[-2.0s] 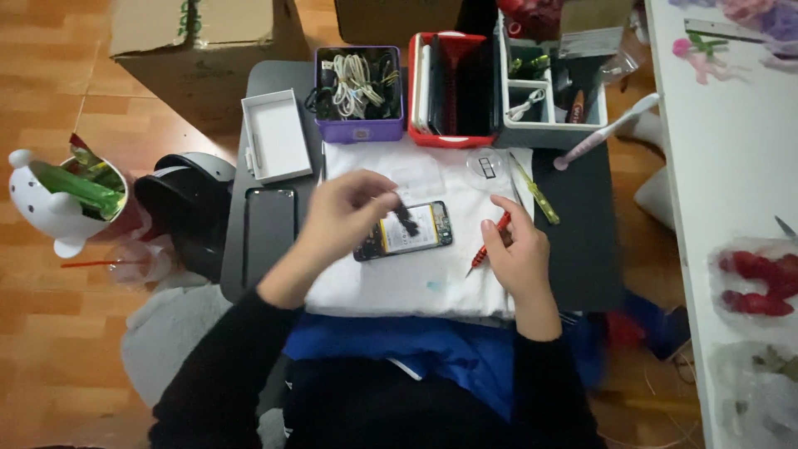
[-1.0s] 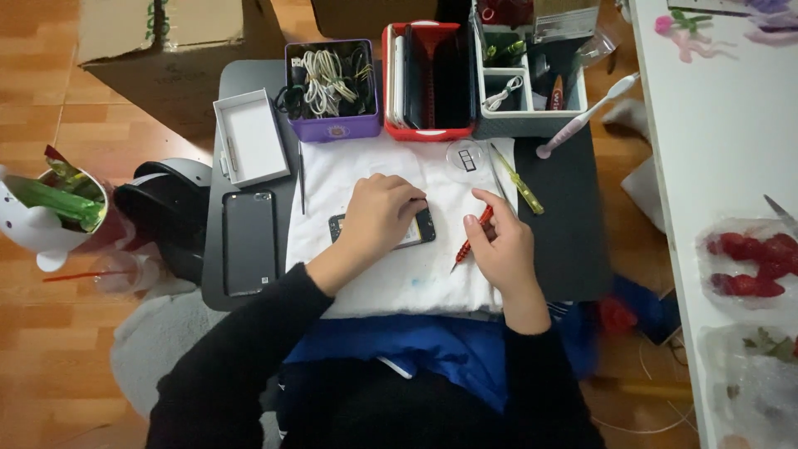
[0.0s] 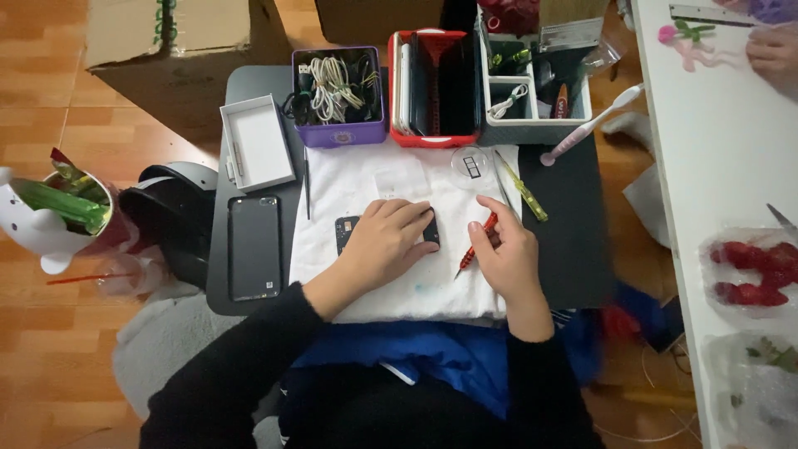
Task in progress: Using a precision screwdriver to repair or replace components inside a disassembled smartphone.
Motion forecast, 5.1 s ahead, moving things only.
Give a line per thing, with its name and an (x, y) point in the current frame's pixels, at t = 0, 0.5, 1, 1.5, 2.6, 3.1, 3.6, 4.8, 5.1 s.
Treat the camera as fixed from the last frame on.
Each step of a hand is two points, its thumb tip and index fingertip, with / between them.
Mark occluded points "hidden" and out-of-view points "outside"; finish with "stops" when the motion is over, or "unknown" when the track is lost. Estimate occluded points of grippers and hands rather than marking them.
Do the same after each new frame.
red precision screwdriver: (478, 242) (478, 242) (477, 241) (499, 210) (347, 215) (358, 205) (367, 200) (349, 222) (383, 186)
left hand: (431, 244)/(431, 215) (430, 245)/(433, 215) (428, 246)/(426, 225) (421, 253)/(429, 237) (443, 298)/(427, 257) stops
right hand: (476, 224)/(478, 199) (477, 225)/(479, 200) (477, 224)/(480, 199) (487, 207)/(468, 218) (352, 211)/(355, 215) (366, 201)/(353, 196) (379, 191)/(362, 192) (361, 219)/(355, 214) (375, 193)/(384, 189)

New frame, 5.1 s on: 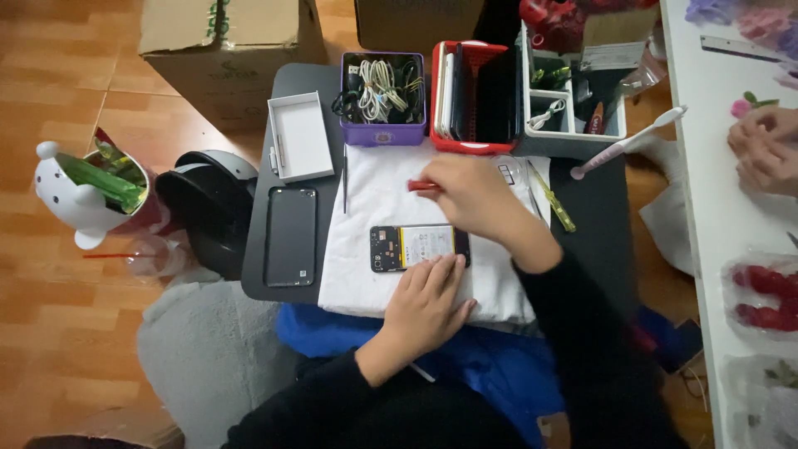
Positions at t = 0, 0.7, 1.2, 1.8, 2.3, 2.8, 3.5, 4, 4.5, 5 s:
red precision screwdriver: (426, 186) (472, 222) (494, 192) (503, 201) stops
left hand: (472, 302)/(464, 261) (473, 302)/(463, 261) (474, 302)/(464, 261) (475, 300)/(464, 259) (474, 300)/(465, 259) (474, 299)/(465, 258) (474, 299)/(464, 258) (479, 280)/(463, 252) (484, 277)/(470, 248) (477, 281)/(471, 247)
right hand: (418, 192)/(426, 189) (474, 223)/(469, 227) (485, 192)/(478, 206) (494, 192)/(483, 208) (490, 194)/(480, 210) (486, 197)/(476, 215) (491, 193)/(480, 209) (487, 195)/(477, 208) (489, 194)/(481, 207) (492, 195)/(484, 209)

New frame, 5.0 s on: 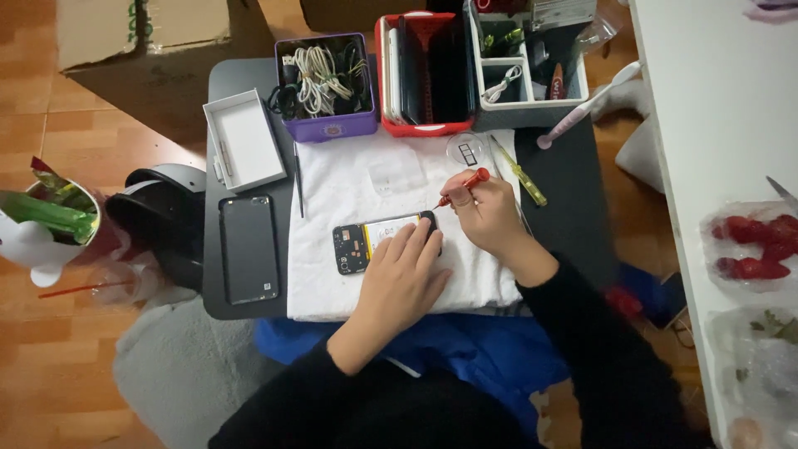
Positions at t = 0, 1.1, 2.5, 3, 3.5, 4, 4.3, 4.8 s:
red precision screwdriver: (463, 188) (443, 188) (439, 195) (434, 196) (439, 193) (437, 196) stops
right hand: (450, 181)/(445, 196) (424, 198)/(442, 140) (421, 196)/(419, 164) (423, 187)/(417, 156) (443, 181)/(434, 135) (440, 183)/(430, 151) (433, 186)/(418, 154) (436, 189)/(416, 163)

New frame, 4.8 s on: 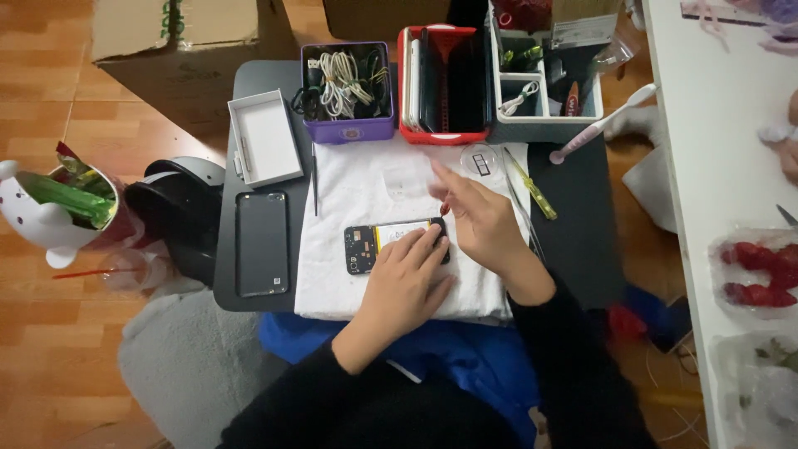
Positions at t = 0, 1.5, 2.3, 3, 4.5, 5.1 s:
red precision screwdriver: (446, 203) (461, 198) (506, 251) (494, 259) (490, 241) (490, 242)
left hand: (450, 279)/(447, 244) (397, 200)/(395, 199) (415, 238)/(420, 247) (425, 247)/(429, 253) (435, 252)/(431, 229) (432, 252)/(431, 222)
right hand: (448, 194)/(430, 167) (449, 202)/(450, 164) (527, 250)/(553, 215) (500, 262)/(533, 230) (509, 234)/(521, 214) (511, 235)/(522, 216)

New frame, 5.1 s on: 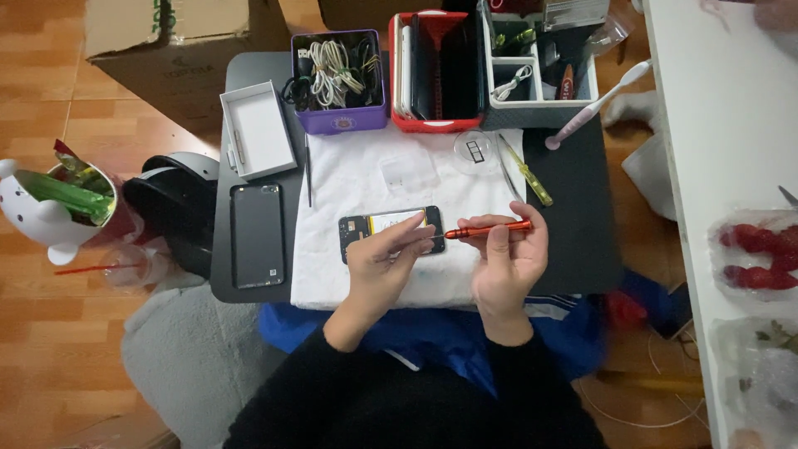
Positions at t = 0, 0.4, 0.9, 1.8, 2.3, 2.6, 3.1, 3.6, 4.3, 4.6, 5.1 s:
red precision screwdriver: (484, 231) (485, 231) (512, 227) (508, 225) (506, 225) (505, 224) (506, 224) (504, 224) (491, 225) (484, 225) (481, 224)
left hand: (425, 242)/(423, 212) (429, 243)/(431, 224) (419, 236)/(423, 233) (363, 227)/(371, 223) (385, 240)/(392, 229) (415, 243)/(424, 236) (432, 237)/(444, 228) (433, 233)/(441, 224) (429, 250)/(434, 238) (430, 260)/(432, 237) (432, 262)/(435, 228)
right hand: (504, 223)/(516, 204) (504, 224)/(516, 205) (530, 218)/(545, 203) (528, 216)/(539, 200) (525, 215)/(537, 199) (525, 214)/(536, 199) (525, 215)/(536, 199) (523, 215)/(535, 200) (503, 216)/(517, 201) (493, 218)/(508, 201) (488, 217)/(502, 201)

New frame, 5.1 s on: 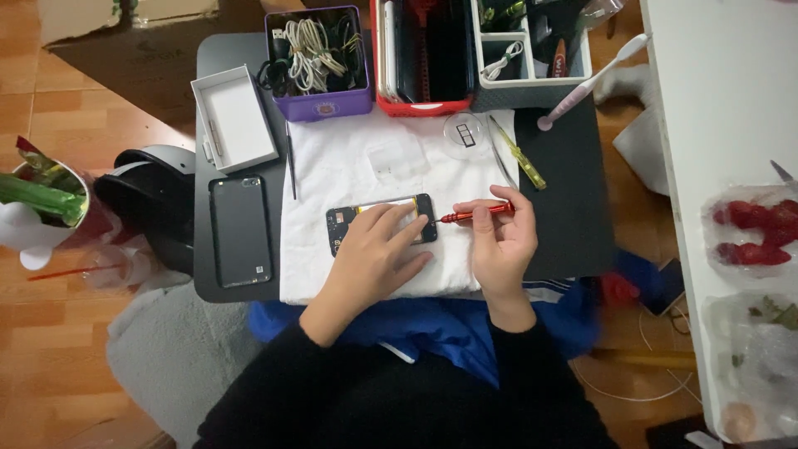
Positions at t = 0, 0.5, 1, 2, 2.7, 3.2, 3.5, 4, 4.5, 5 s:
red precision screwdriver: (474, 213) (475, 214) (480, 219) (472, 222) (473, 222) (466, 224) (457, 224) (432, 217) (434, 214) hidden
right hand: (482, 205)/(495, 188) (483, 207)/(497, 187) (490, 210)/(503, 193) (477, 216)/(490, 197) (476, 217)/(490, 198) (472, 219)/(493, 191) (453, 221)/(471, 192) (431, 209)/(422, 185) (417, 220)/(421, 180) (425, 206)/(408, 175)

